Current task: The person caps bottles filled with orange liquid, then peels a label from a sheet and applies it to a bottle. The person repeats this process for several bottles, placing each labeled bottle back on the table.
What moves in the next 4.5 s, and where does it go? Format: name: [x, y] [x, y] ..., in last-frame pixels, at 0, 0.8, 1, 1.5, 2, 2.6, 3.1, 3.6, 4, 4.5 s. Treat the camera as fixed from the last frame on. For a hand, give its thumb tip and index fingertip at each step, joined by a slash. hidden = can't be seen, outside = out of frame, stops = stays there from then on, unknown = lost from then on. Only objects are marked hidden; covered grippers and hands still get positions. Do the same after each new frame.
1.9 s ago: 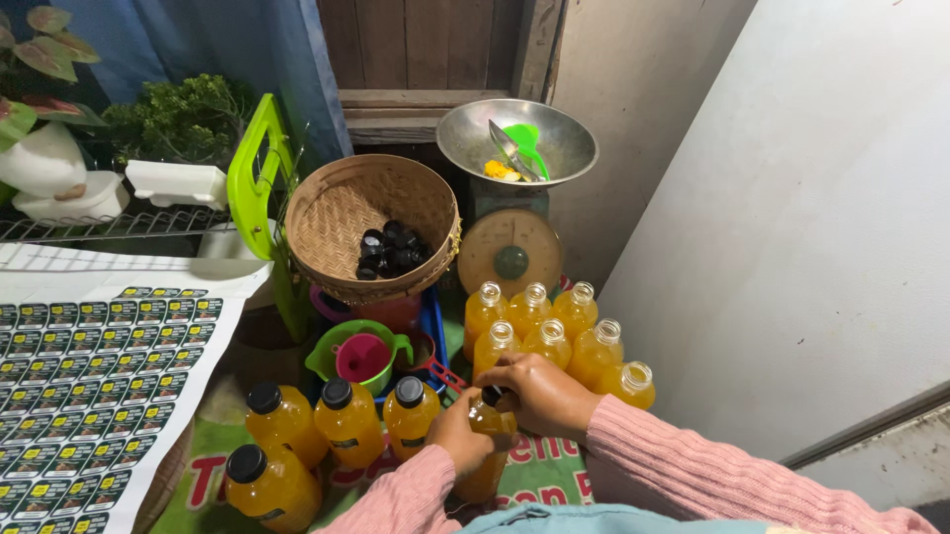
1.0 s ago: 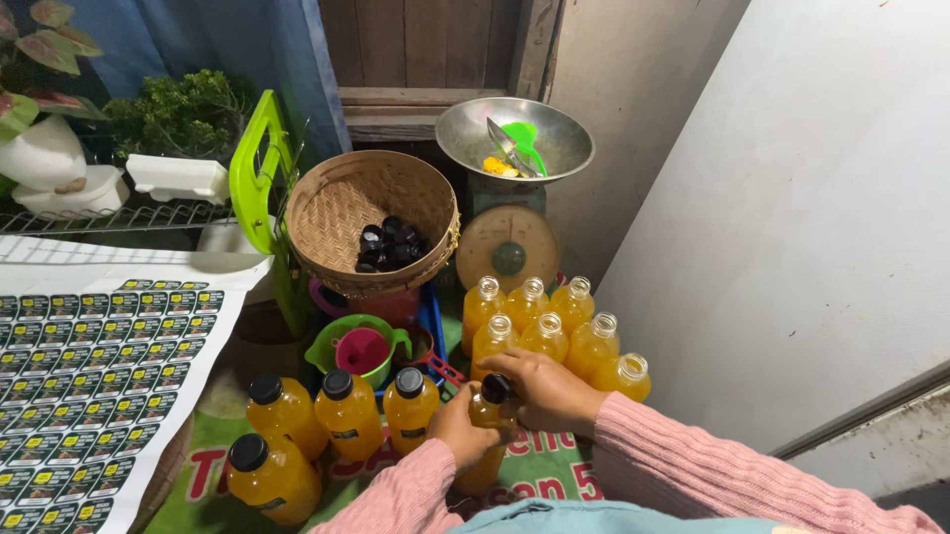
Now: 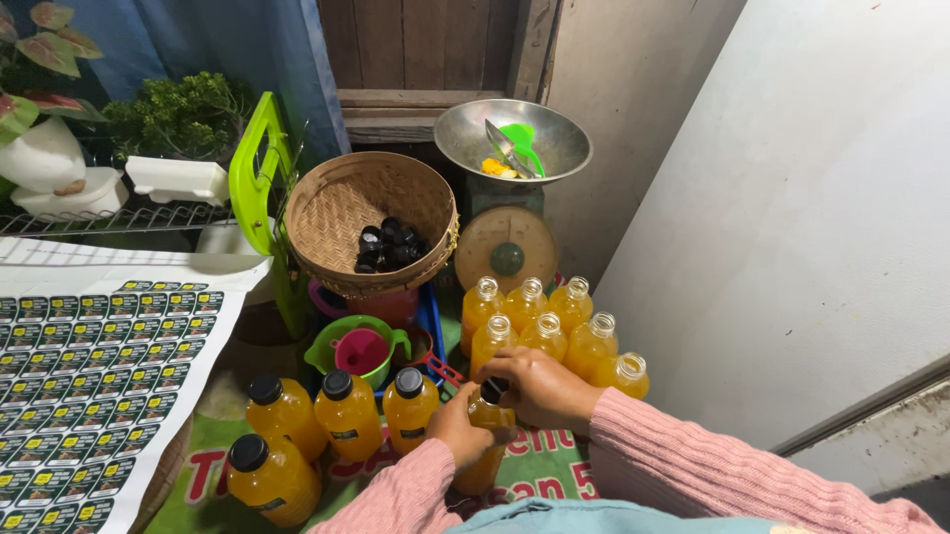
right hand: [503, 396]/[479, 379] [485, 408]/[497, 376] [497, 404]/[484, 379] [486, 404]/[491, 370] [493, 400]/[484, 382] [500, 406]/[484, 384] [490, 410]/[495, 372] [500, 401]/[482, 388] [489, 404]/[503, 384] [502, 408]/[484, 381]

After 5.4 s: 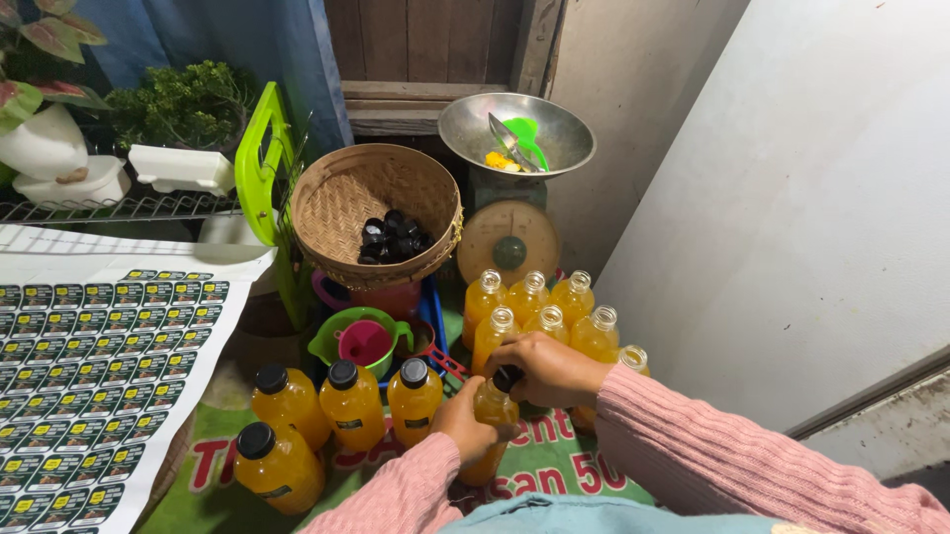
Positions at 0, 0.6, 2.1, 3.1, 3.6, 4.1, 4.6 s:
right hand: [521, 394]/[489, 369] [504, 397]/[480, 380] [517, 406]/[479, 379] [507, 403]/[487, 378] stops

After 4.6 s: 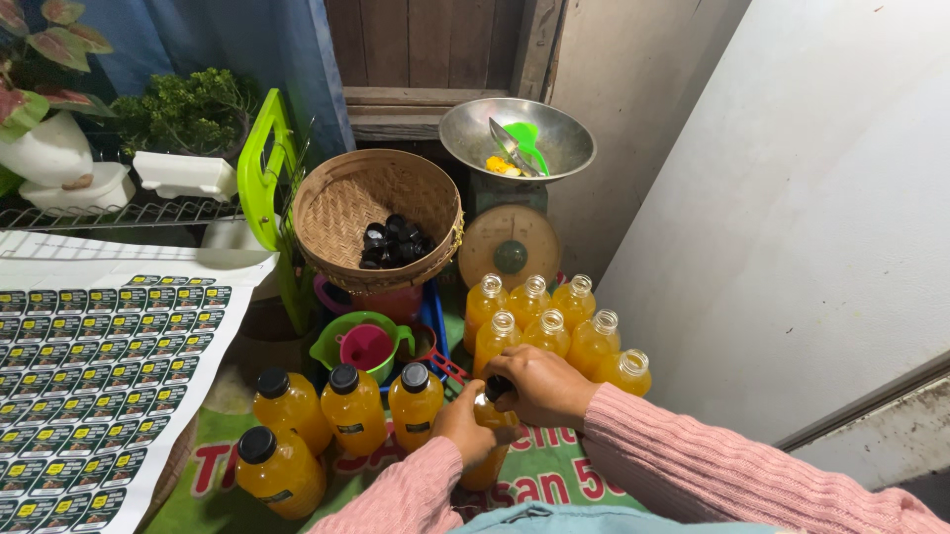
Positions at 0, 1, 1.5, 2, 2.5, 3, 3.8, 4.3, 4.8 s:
bottle of orange liquid: [488, 436] [496, 422] [505, 390] [497, 393] [496, 387] [499, 388] [498, 372] [485, 361] [466, 370]
black bottle cap: [499, 387] [509, 363] [503, 298] [496, 300] [503, 292] [507, 295] [493, 278] [471, 260] [461, 261]
left hand: [522, 439]/[484, 386] [516, 426]/[483, 368] [518, 355]/[508, 330] [519, 347]/[501, 327] [521, 345]/[499, 328] [525, 351]/[501, 329] [520, 329]/[493, 311] [507, 314]/[476, 292] [481, 333]/[464, 303]
right hand: [502, 408]/[489, 379] [497, 383]/[497, 354] [506, 296]/[485, 308] [495, 290]/[481, 306] [492, 290]/[484, 295] [490, 294]/[490, 296] [509, 294]/[503, 287] [483, 399]/[474, 319] [462, 404]/[446, 332]

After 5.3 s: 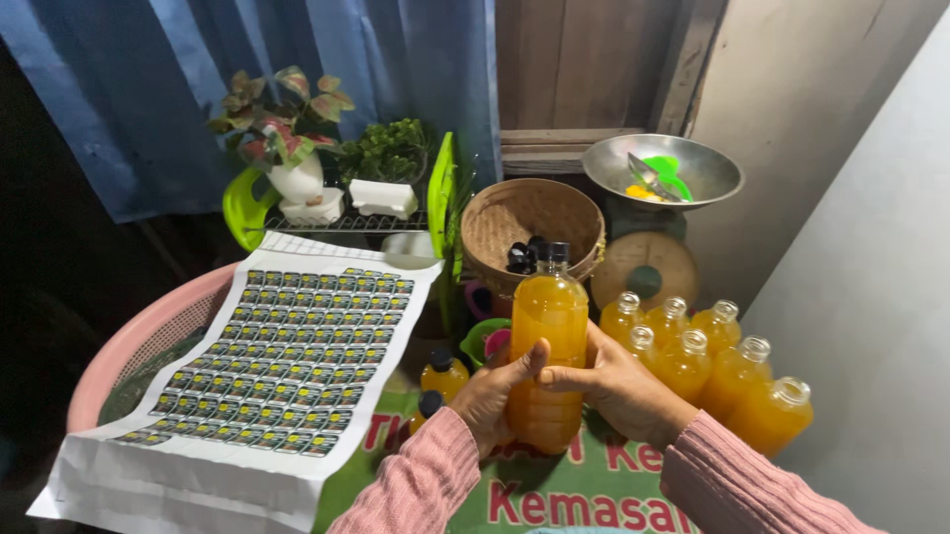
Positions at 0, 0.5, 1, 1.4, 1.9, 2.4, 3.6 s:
bottle of orange liquid: [548, 355] [499, 356] [483, 359] [471, 356] [457, 346] [474, 348] [503, 360]
black bottle cap: [554, 252] [504, 258] [487, 264] [473, 258] [459, 249] [471, 250] [532, 289]
left hand: [533, 344]/[558, 349] [520, 426]/[504, 333] [503, 425]/[491, 340] [493, 419]/[482, 339] [479, 409]/[474, 334] [502, 411]/[487, 333] [525, 446]/[499, 345]
right hand: [547, 372]/[538, 318] [488, 381]/[488, 326] [471, 385]/[477, 331] [460, 383]/[466, 327] [449, 373]/[459, 313] [469, 376]/[469, 316] [505, 316]/[515, 305]

